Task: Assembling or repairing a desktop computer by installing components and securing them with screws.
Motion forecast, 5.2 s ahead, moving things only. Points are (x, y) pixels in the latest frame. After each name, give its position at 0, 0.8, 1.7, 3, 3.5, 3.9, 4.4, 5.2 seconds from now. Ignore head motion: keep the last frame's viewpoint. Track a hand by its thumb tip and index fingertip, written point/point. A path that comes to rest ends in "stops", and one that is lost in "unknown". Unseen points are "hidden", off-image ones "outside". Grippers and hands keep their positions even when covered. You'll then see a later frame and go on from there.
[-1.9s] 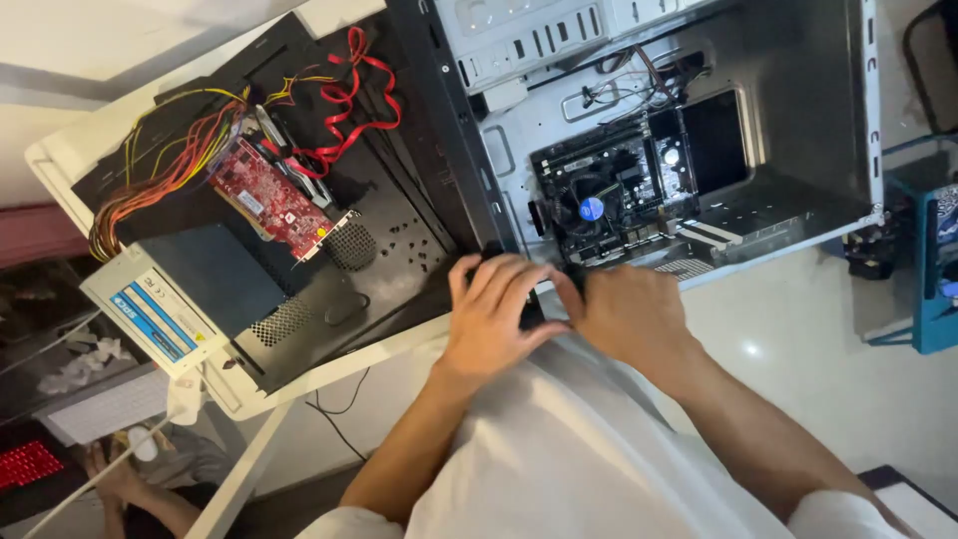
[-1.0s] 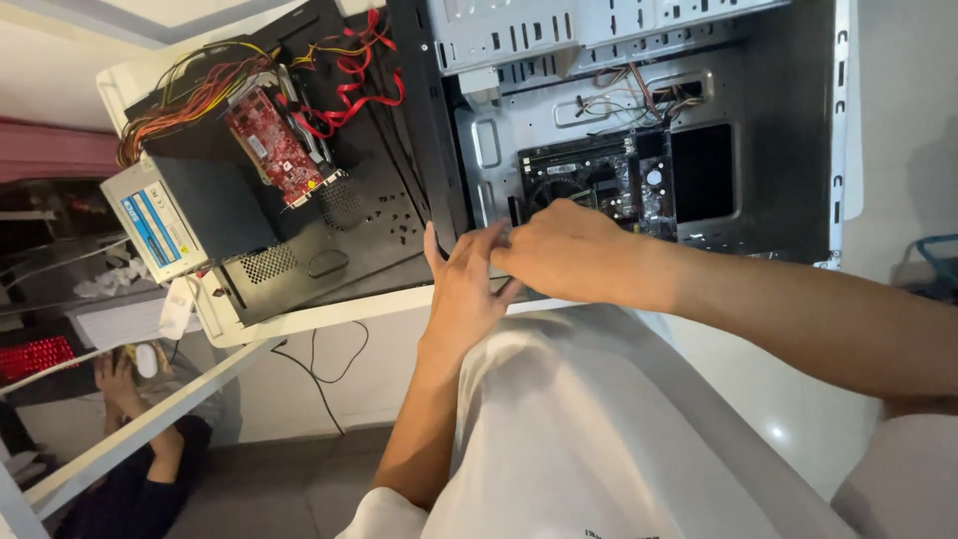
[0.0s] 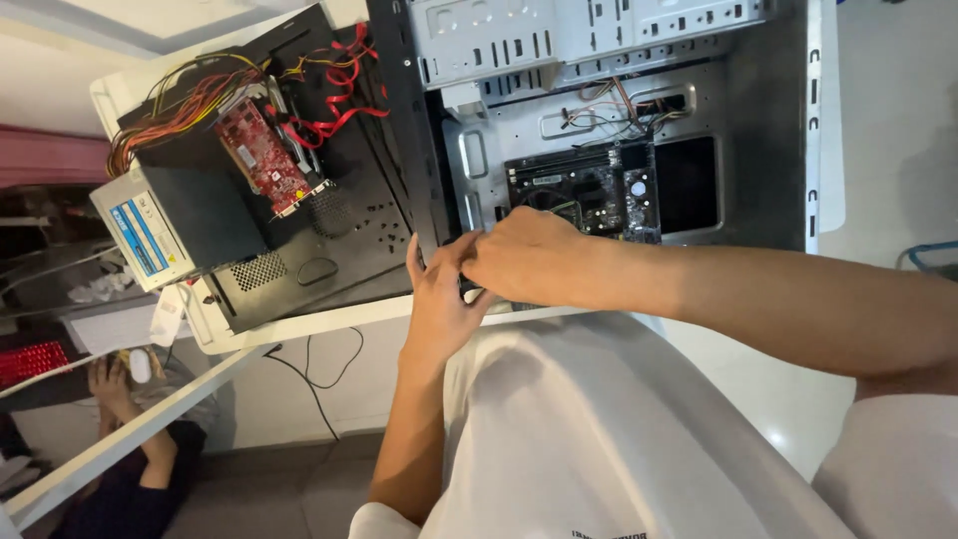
left hand: (498, 279)/(475, 235) (496, 302)/(484, 243) (449, 264)/(406, 220) (443, 277)/(406, 236) stops
right hand: (505, 265)/(512, 275) (497, 308)/(495, 291) (527, 287)/(525, 278) (545, 266)/(505, 256) (517, 288)/(517, 255) (525, 284)/(529, 254) (532, 285)/(522, 262) (536, 285)/(510, 259)

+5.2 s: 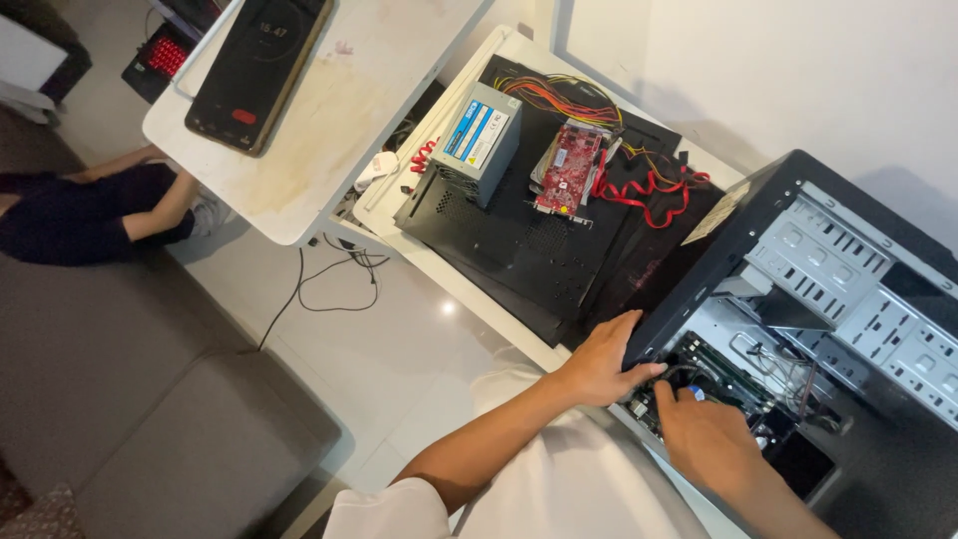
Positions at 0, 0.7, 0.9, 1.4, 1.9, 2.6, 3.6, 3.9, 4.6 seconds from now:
black-handled screwdriver: hidden hidden hidden hidden hidden hidden (725, 456) outside outside
left hand: (661, 367)/(639, 311) (657, 366)/(636, 310) (653, 370)/(637, 313) (653, 370)/(637, 315) (654, 370)/(636, 314) (653, 371)/(637, 313) (685, 354)/(700, 317) (763, 398)/(751, 367) (840, 391)/(774, 357)
right hand: (677, 429)/(664, 393) (656, 417)/(660, 404) (652, 423)/(658, 406) (655, 423)/(660, 409) (645, 423)/(661, 416) (645, 422)/(663, 420) (710, 447)/(725, 449) outside outside

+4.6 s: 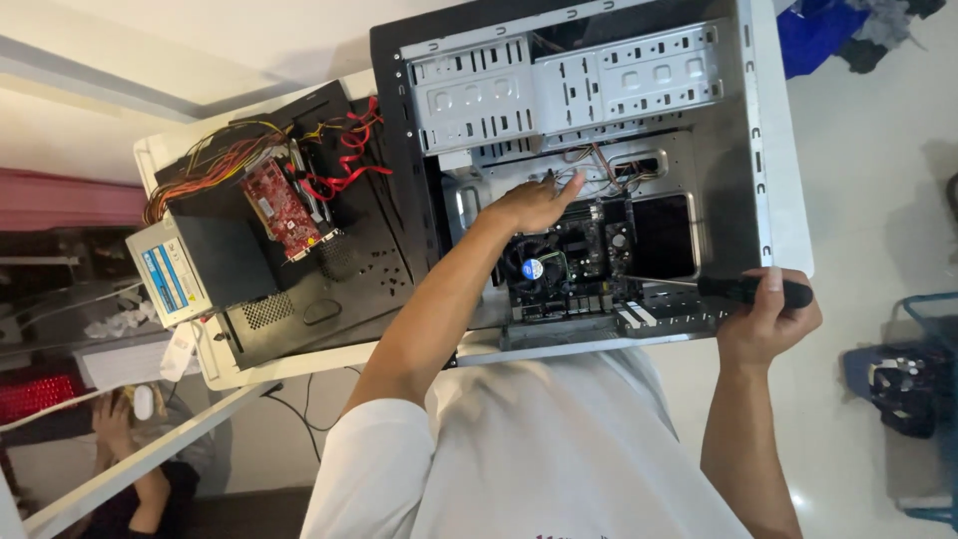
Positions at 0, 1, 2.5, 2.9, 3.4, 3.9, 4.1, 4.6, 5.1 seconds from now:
black-handled screwdriver: (721, 287) (729, 285) (743, 279) (739, 277) (711, 213) (613, 169) (617, 167) (633, 149) (646, 143)
left hand: (584, 175)/(554, 175) (597, 220)/(560, 179) (589, 243)/(576, 189) (593, 250)/(583, 189) (604, 169)/(572, 176) (600, 161)/(572, 190) (582, 167)/(557, 186) (560, 152)/(525, 160) (569, 193)/(562, 171)
right hand: (774, 274)/(749, 280) (779, 270)/(753, 280) (790, 262)/(775, 272) (787, 255)/(780, 269) (758, 161)/(734, 184) (619, 98)/(610, 134) (626, 98)/(617, 131) (645, 83)/(635, 122) (661, 79)/(648, 118)

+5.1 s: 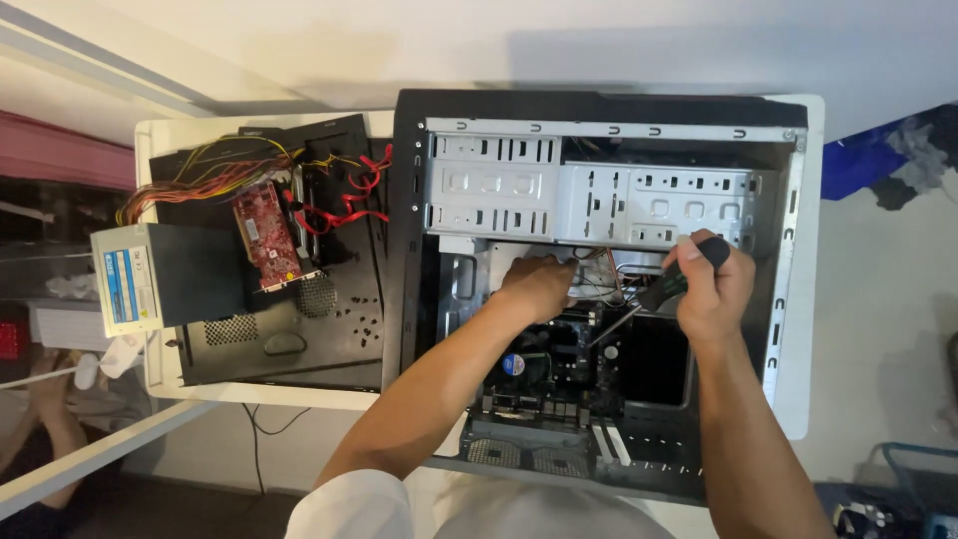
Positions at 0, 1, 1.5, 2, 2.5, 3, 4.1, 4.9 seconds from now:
black-handled screwdriver: (659, 292) (658, 299) (659, 297) (654, 298) (666, 304) (673, 308) stops
left hand: (568, 298)/(567, 270) (618, 281)/(615, 300) (562, 299)/(557, 284) (586, 300)/(577, 299) (562, 287)/(562, 273) (590, 296)/(584, 256) (631, 305)/(642, 295) (610, 292)/(616, 286)
right hand: (689, 234)/(667, 266) (691, 242)/(671, 275) (687, 243)/(669, 274) (680, 244)/(665, 276) (672, 250)/(674, 289) (670, 248)/(688, 294) stops

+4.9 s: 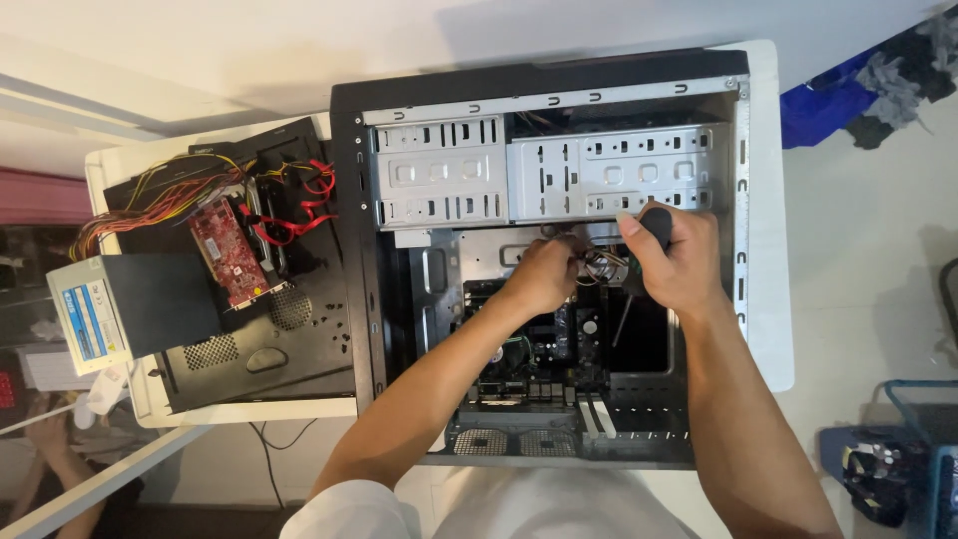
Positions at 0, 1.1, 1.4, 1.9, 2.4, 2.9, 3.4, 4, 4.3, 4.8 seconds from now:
black-handled screwdriver: (636, 273) (637, 272) (632, 274) (635, 278) (295, 356) (230, 372) (253, 357) (216, 382) stops
red graphics card: (230, 253) (230, 253) (230, 253) (230, 253) (230, 253) (230, 253) (230, 253) (219, 248) (218, 243) (223, 368)
left hand: (579, 267)/(585, 261) (589, 278)/(602, 268) (590, 274)/(600, 266) (572, 274)/(554, 318) (361, 363)/(361, 362) (278, 356)/(276, 365) (276, 349)/(281, 345) (255, 252)/(196, 255) (262, 255)/(205, 256) (264, 383)/(210, 369)
right hand: (625, 210)/(650, 261) (625, 210)/(652, 260) (621, 221)/(648, 259) (657, 219)/(650, 236) (588, 272)/(583, 283) (626, 205)/(630, 223) (633, 206)/(632, 222) (642, 202)/(639, 222) (650, 205)/(643, 226) (643, 216)/(641, 240)

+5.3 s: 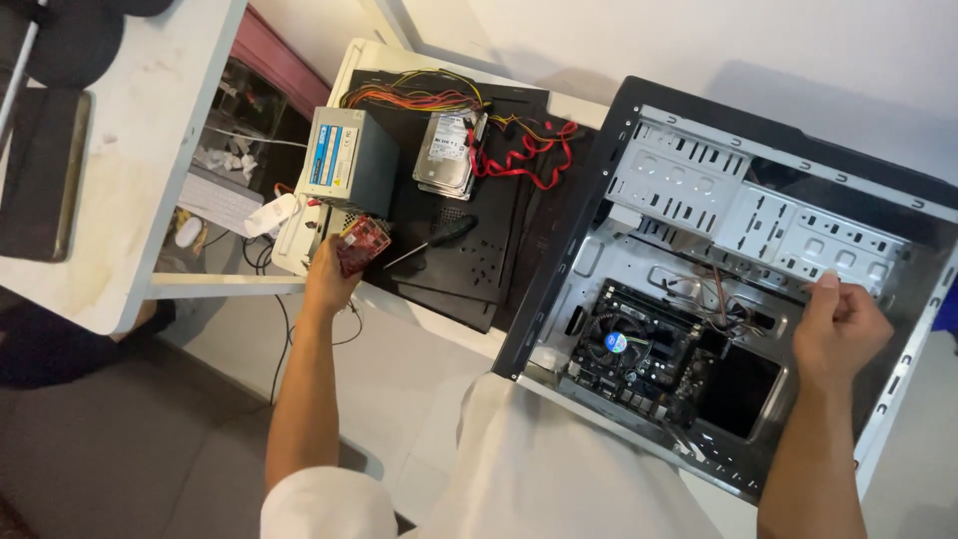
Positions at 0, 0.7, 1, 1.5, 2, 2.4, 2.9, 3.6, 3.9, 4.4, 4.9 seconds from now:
red graphics card: (359, 244) (380, 241) (379, 241) (364, 248) stops
silver hard drive: (449, 151) (449, 151) (449, 151) (449, 151) (447, 146) (435, 156) (480, 201) (731, 280) (730, 283) (684, 282) (736, 320)
left hand: (358, 272)/(340, 239) (366, 268)/(364, 229) (365, 263)/(366, 236) (442, 239)/(426, 219) (475, 183)/(413, 142) (455, 193)/(410, 161) (468, 250)/(450, 233) (686, 344)/(689, 275) (697, 345)/(677, 236) (699, 218)/(748, 236) (778, 326)/(762, 238)
right hand: (831, 275)/(811, 292) (835, 275)/(812, 288) (835, 274)/(813, 288) (820, 270)/(800, 282) (851, 278)/(827, 290) (851, 276)/(826, 294) (819, 270)/(798, 280) (748, 299)/(751, 266) (709, 281)/(707, 310) (619, 383)/(714, 294) (782, 360)/(721, 335)

